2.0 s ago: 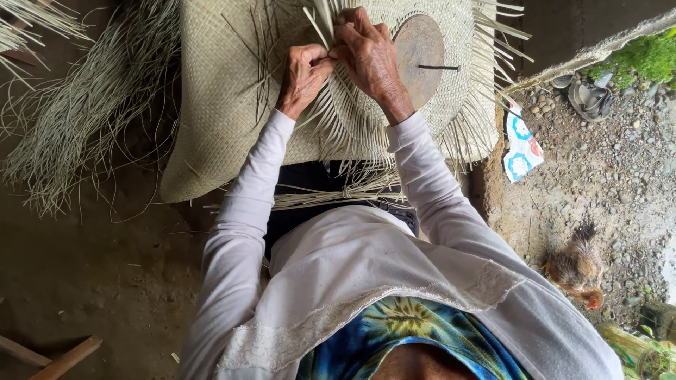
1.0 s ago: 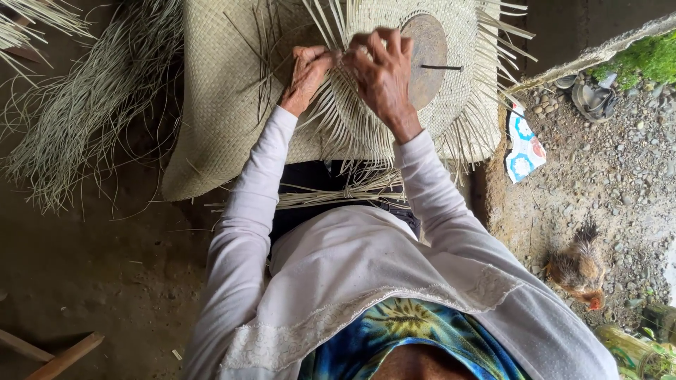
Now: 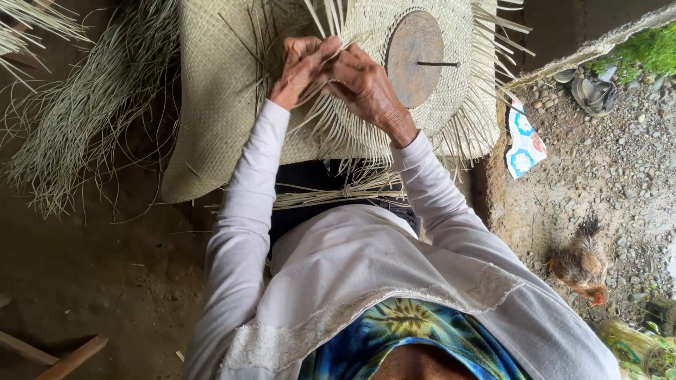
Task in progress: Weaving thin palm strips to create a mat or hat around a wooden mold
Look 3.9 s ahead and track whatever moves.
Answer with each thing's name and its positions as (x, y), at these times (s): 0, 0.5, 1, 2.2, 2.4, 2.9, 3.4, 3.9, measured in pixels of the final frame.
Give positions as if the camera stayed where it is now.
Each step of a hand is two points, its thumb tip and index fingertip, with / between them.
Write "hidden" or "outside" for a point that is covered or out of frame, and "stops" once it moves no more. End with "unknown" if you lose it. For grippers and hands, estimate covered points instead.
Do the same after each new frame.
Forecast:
left hand: (336, 47)/(321, 67) (329, 53)/(318, 68) (325, 56)/(314, 68) (336, 50)/(330, 62) (337, 47)/(327, 65) (341, 49)/(323, 62) (339, 50)/(336, 42) (338, 40)/(326, 58)
right hand: (323, 81)/(323, 79) (329, 63)/(341, 75) (346, 46)/(350, 36) (342, 36)/(337, 34) (341, 46)/(340, 49) (340, 41)/(351, 44) (348, 46)/(342, 40) (328, 71)/(327, 67)

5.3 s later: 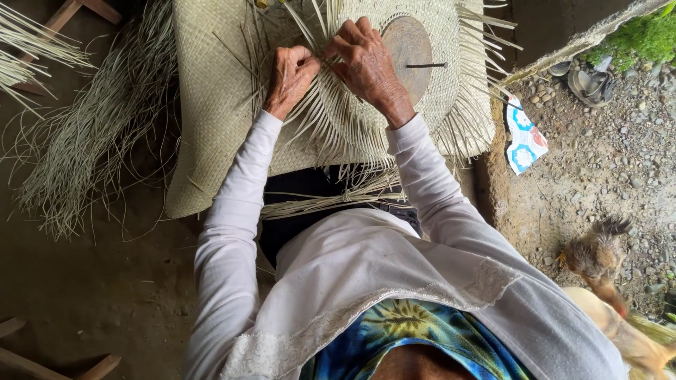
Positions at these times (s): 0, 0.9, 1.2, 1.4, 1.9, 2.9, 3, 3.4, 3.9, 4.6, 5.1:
left hand: (312, 63)/(303, 74) (323, 60)/(308, 70) (325, 54)/(321, 66) (324, 53)/(307, 69) (326, 56)/(317, 69) (325, 50)/(313, 66) (326, 49)/(325, 60) (328, 55)/(327, 45) (327, 49)/(318, 63) (315, 55)/(312, 61) (313, 54)/(308, 66)
right hand: (330, 60)/(331, 53) (328, 35)/(332, 35) (334, 48)/(331, 42) (335, 47)/(335, 46) (338, 35)/(336, 34) (332, 53)/(328, 49) (330, 59)/(327, 62) (332, 51)/(326, 45) (316, 76)/(314, 75) (329, 49)/(342, 57) (325, 44)/(325, 43)

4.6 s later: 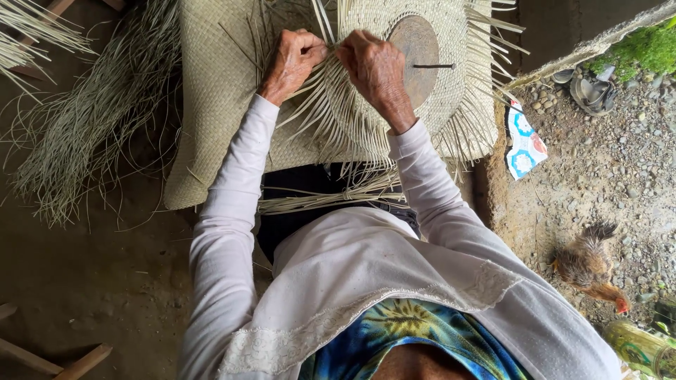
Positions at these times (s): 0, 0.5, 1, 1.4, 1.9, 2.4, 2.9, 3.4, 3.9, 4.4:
left hand: (324, 51)/(321, 57) (322, 50)/(316, 62) (335, 52)/(328, 61) (331, 45)/(331, 55) (332, 46)/(324, 56) (335, 46)/(321, 55) (335, 50)/(335, 44) (330, 45)/(319, 52) (325, 44)/(317, 53) (327, 48)/(325, 54)
right hand: (339, 45)/(351, 54) (335, 40)/(336, 39) (339, 31)/(341, 34) (341, 39)/(340, 40) (334, 30)/(345, 32) (340, 60)/(341, 55) (345, 43)/(338, 45) (335, 57)/(333, 54) (328, 50)/(339, 67) (346, 36)/(354, 38)

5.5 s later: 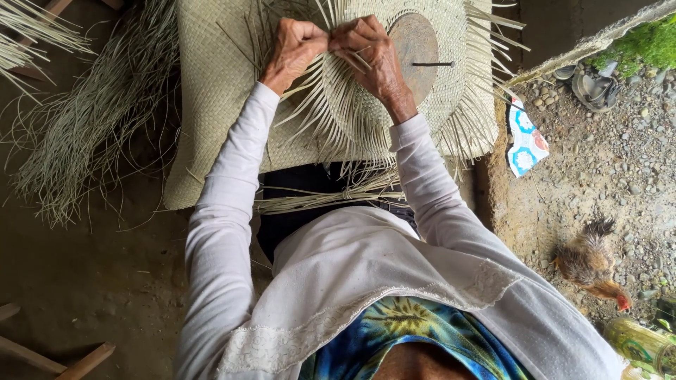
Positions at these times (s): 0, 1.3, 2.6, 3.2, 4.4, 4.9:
partly woven palm hat: (395, 69) (397, 67) (398, 72) (397, 79) (395, 91) (393, 90)
round wooden mold with nail: (413, 60) (413, 60) (410, 62) (402, 72) stops
left hand: (328, 40)/(323, 49) (331, 37)/(319, 48) (335, 87)/(325, 110) (347, 121)/(343, 137) (342, 125)/(330, 142) (344, 128)/(343, 129)
right hand: (333, 47)/(331, 47) (340, 21)/(345, 18) (421, 49)/(430, 78) (387, 93)/(394, 103) (340, 151)/(346, 141) (345, 123)/(358, 127)

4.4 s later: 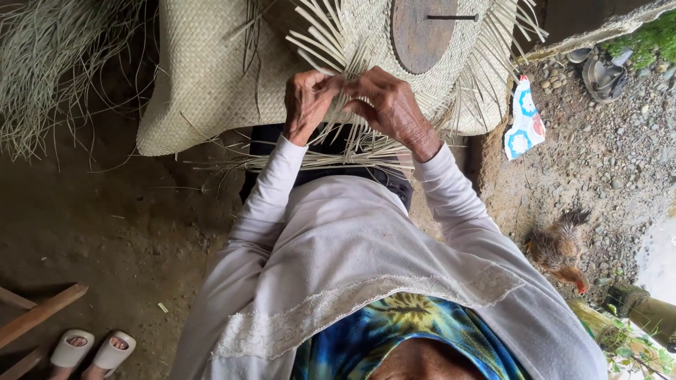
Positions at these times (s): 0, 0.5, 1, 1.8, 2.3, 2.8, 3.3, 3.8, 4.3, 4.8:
left hand: (344, 77)/(328, 96) (346, 81)/(345, 82) (341, 80)/(340, 84) (342, 76)/(340, 78) (346, 75)/(343, 76) (338, 68)/(333, 92) (345, 69)/(339, 61) (343, 73)/(337, 74) (328, 70)/(325, 87) (335, 76)/(335, 79)
right hand: (340, 106)/(347, 96) (348, 75)/(363, 81) (345, 65)/(340, 60) (332, 62)/(332, 57) (335, 57)/(335, 63) (355, 68)/(343, 72) (349, 62)/(343, 64) (349, 67)/(341, 76) (337, 89)/(348, 79) (335, 87)/(356, 78)

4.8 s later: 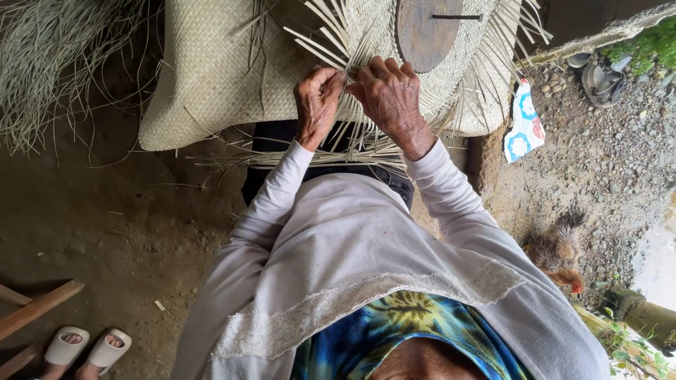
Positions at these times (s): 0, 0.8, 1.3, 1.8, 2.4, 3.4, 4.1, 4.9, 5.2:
left hand: (342, 75)/(341, 78) (351, 77)/(348, 75) (343, 72)/(342, 80) (341, 72)/(342, 73) (343, 68)/(344, 79) (345, 67)/(336, 70) (339, 66)/(320, 83) (342, 68)/(338, 81) (343, 69)/(342, 76)
right hand: (341, 86)/(362, 78) (355, 69)/(369, 75) (346, 56)/(354, 55) (344, 71)/(337, 72) (342, 61)/(342, 64) (342, 69)/(338, 61) (341, 95)/(339, 77) (355, 51)/(372, 58) (342, 56)/(336, 51)

